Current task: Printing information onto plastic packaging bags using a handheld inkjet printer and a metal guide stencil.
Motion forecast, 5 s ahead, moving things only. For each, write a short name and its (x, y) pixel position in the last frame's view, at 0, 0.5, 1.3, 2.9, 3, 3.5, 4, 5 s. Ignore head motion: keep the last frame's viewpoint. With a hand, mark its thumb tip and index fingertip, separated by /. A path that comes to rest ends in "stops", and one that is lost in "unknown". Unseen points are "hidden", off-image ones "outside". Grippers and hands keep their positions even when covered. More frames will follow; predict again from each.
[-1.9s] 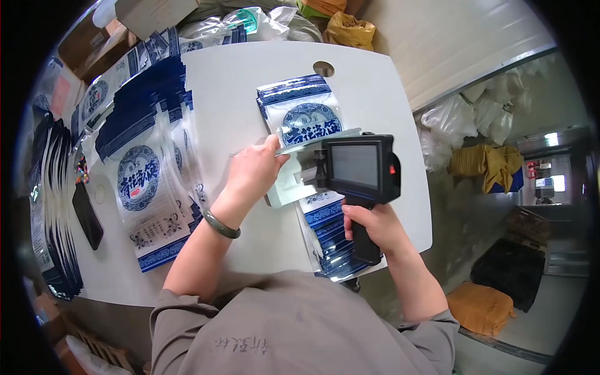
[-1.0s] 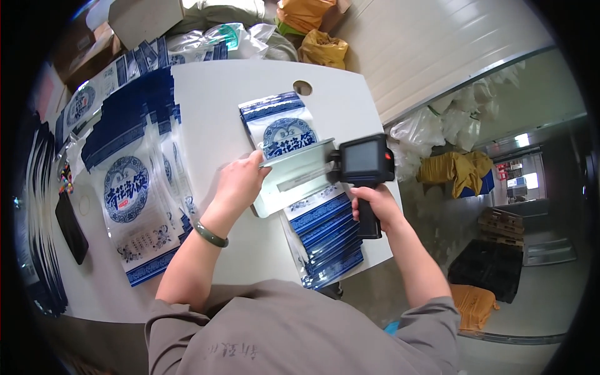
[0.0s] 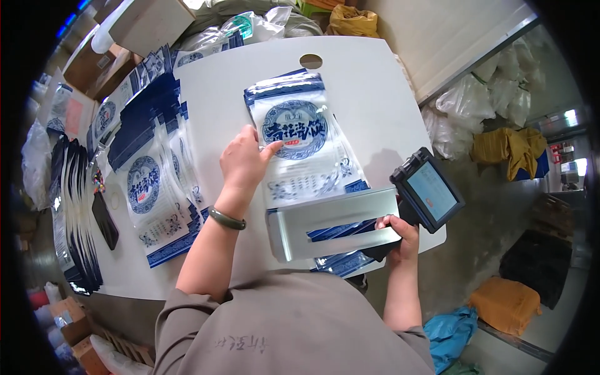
black handheld inkjet printer: (420, 199) (429, 198) (422, 197) (336, 169) (333, 168) (322, 166) (420, 168) (419, 191)
slotted metal guide stencil: (335, 225) (351, 226) (343, 230) (289, 170) (287, 170) (282, 176) (307, 165) (332, 212)
blue and white plastic bag: (300, 150) (243, 155) (146, 192) stops
left hand: (279, 143)/(256, 144) (209, 131)/(206, 116) (296, 222)/(295, 213) (272, 154)/(261, 151) (272, 154)/(261, 151) (274, 153)/(263, 150) (269, 153)/(262, 154) (261, 121)/(250, 111)
right hand: (393, 219)/(391, 197) (407, 216)/(401, 222) (403, 217)/(393, 221) (325, 208)/(326, 202) (322, 208)/(324, 202) (320, 198)/(327, 198) (405, 178)/(395, 181) (392, 208)/(384, 205)

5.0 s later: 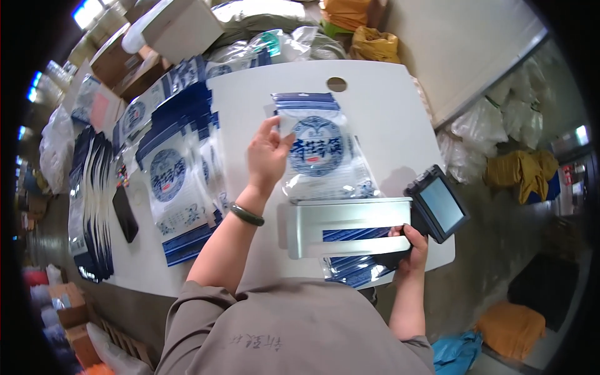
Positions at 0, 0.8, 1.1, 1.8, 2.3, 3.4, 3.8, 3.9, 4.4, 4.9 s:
black handheld inkjet printer: (432, 212) (433, 209) (433, 212) (430, 212) (424, 204) (372, 178) (442, 185) (442, 195) (438, 219) (435, 218)
slotted metal guide stencil: (351, 228) (358, 236) (356, 237) (331, 186) (333, 185) (324, 188) (331, 183) (335, 186) (353, 238) (354, 244)
blue and white plastic bag: (321, 159) (175, 190) (175, 196) stops
blue and white plastic bag: hidden (325, 155) (325, 155) (325, 155) (325, 155) (325, 155) (325, 155) (325, 155) (325, 155) (325, 169)
left hand: (291, 137)/(281, 127) (158, 163)/(145, 155) (311, 227)/(314, 214) (294, 185)/(281, 180) (298, 185)/(284, 176) (303, 184)/(290, 175) (298, 180)/(287, 174) (299, 185)/(290, 179) (310, 183)/(285, 184) (293, 154)/(286, 153)
right hand: (407, 227)/(399, 224) (413, 229)/(406, 232) (415, 227)/(404, 229) (420, 223)/(408, 211) (405, 223)/(394, 213) (365, 207)/(369, 208) (423, 193)/(417, 198) (429, 199)/(418, 204) (409, 236)/(410, 219) (413, 238)/(409, 223)

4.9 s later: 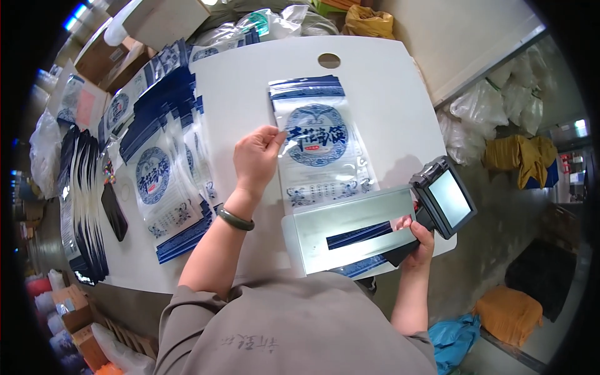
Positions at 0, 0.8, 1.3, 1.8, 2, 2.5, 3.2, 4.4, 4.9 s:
black handheld inkjet printer: (438, 204) (441, 204) (438, 207) (436, 205) (437, 205) (381, 187) (356, 181) (435, 204) (433, 199)
slotted metal guide stencil: (352, 231) (361, 233) (326, 180) (330, 174) (331, 174) (323, 177) (309, 186) (347, 231) (350, 230)
blue and white plastic bag: (319, 152) (159, 181) stops
blue and white plastic bag: hidden (324, 141) (324, 141) (324, 141) (324, 141) (324, 141) (324, 141) (328, 153) (312, 148)
left hand: (285, 136)/(277, 136) (146, 163)/(136, 158) (289, 183)/(287, 178) (293, 172)/(276, 166) (294, 172)/(278, 165) (297, 170)/(284, 165) (301, 171)/(288, 166) (304, 146)/(278, 141) (278, 135)/(270, 133)
right hand: (415, 225)/(410, 208) (419, 223)/(412, 224) (423, 220)/(413, 204) (423, 220)/(412, 204) (422, 220)/(411, 206) (363, 221)/(362, 215) (354, 213)/(357, 212) (408, 228)/(404, 216) (412, 225)/(407, 217)

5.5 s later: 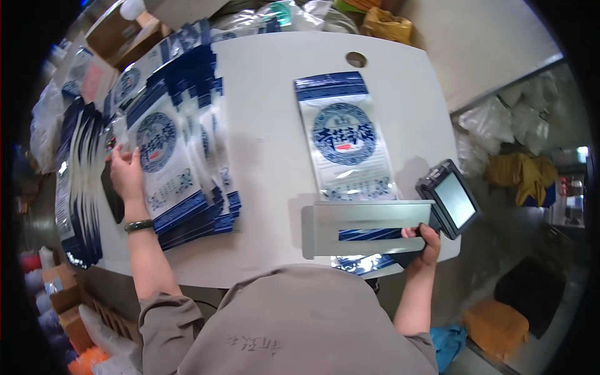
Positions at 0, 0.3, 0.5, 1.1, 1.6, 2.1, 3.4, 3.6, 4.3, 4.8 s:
black handheld inkjet printer: (444, 206) (443, 209) (443, 208) (442, 207) (408, 199) (363, 184) (447, 206) stops
slotted metal guide stencil: (368, 229) (368, 232) (359, 220) (345, 172) (340, 174) (317, 180) (360, 217) (361, 229) (373, 225) (377, 221)
blue and white plastic bag: (163, 159) (168, 176) (168, 176) (168, 176) (168, 176) (168, 176) (168, 176) (168, 176) (168, 176) hidden
blue and white plastic bag: (347, 150) (347, 150) (347, 150) (347, 150) (347, 150) (347, 150) (347, 150) (346, 147) (275, 125) (184, 155)
left hand: (130, 148)/(118, 144) (302, 197)/(302, 182) (317, 198)/(315, 194) (308, 160)/(294, 155) (309, 161)/(297, 155) (314, 160)/(302, 154) (315, 160)/(295, 158) (317, 122)/(292, 120) (216, 117)/(210, 104) (155, 140)/(143, 144)
right hand: (424, 225)/(415, 225) (426, 228)/(415, 223) (428, 220)/(413, 213) (432, 220)/(417, 206) (391, 226)/(385, 214) (352, 223)/(354, 218) (418, 224)/(419, 203) (419, 224)/(418, 206) (429, 220)/(420, 222) (430, 221)/(422, 220)

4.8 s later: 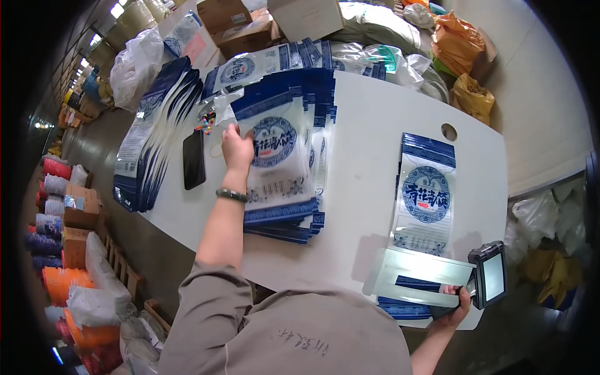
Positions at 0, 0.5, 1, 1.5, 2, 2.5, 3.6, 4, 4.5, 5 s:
black handheld inkjet printer: (484, 279) (480, 278) (479, 280) (478, 280) (478, 277) (450, 250) (482, 259) (481, 279) (480, 284) (469, 274)
slotted metal guide stencil: (420, 277) (410, 280) (413, 277) (413, 219) (412, 222) (403, 218) (414, 222) (419, 260) (410, 276) (403, 269)
blue and white plastic bag: (275, 157) (270, 153) (286, 165) stops
blue and white plastic bag: (425, 204) (425, 204) (425, 204) (425, 204) (425, 204) (425, 204) (425, 204) (425, 204) (423, 205) (395, 195)
left hand: (252, 132)/(240, 130) (261, 114)/(245, 107) (389, 258)/(390, 247) (389, 199)/(382, 195) (389, 200)/(382, 191) (390, 201)/(386, 189) (393, 197)/(388, 188) (395, 229)/(391, 221) (408, 199)/(408, 176) (373, 167)/(361, 165)
right hand: (463, 290)/(456, 288) (460, 288)/(452, 289) (464, 288)/(454, 278) (467, 286)/(462, 270) (468, 286)/(462, 270) (429, 272)/(427, 268) (463, 268)/(458, 268) (462, 281)/(466, 270) (457, 292)/(461, 275) (446, 283)/(445, 268)

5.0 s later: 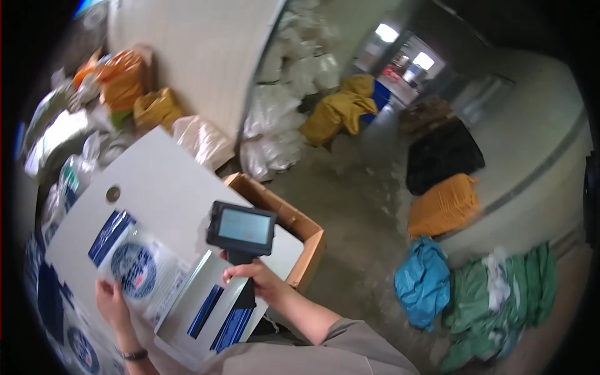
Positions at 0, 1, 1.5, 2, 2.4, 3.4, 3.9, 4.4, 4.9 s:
black handheld inkjet printer: (241, 238) (258, 229) (255, 231) (255, 231) (254, 234) (185, 266) (172, 278) (226, 212) (242, 234)
slotted metal guide stencil: (199, 309) (232, 294) (225, 304) (181, 288) (166, 272) (160, 285) (160, 297) (166, 275) (202, 304)
blue and white plastic bag: (142, 276) (93, 346) (90, 351) stops
right hand: (234, 270)/(223, 262) (257, 252)/(253, 256) (255, 256)/(251, 261) (249, 251)/(237, 243) (252, 250)/(237, 242) (201, 299)/(196, 289) (190, 304)/(189, 295) (221, 236)/(226, 236) (234, 268)/(227, 254)

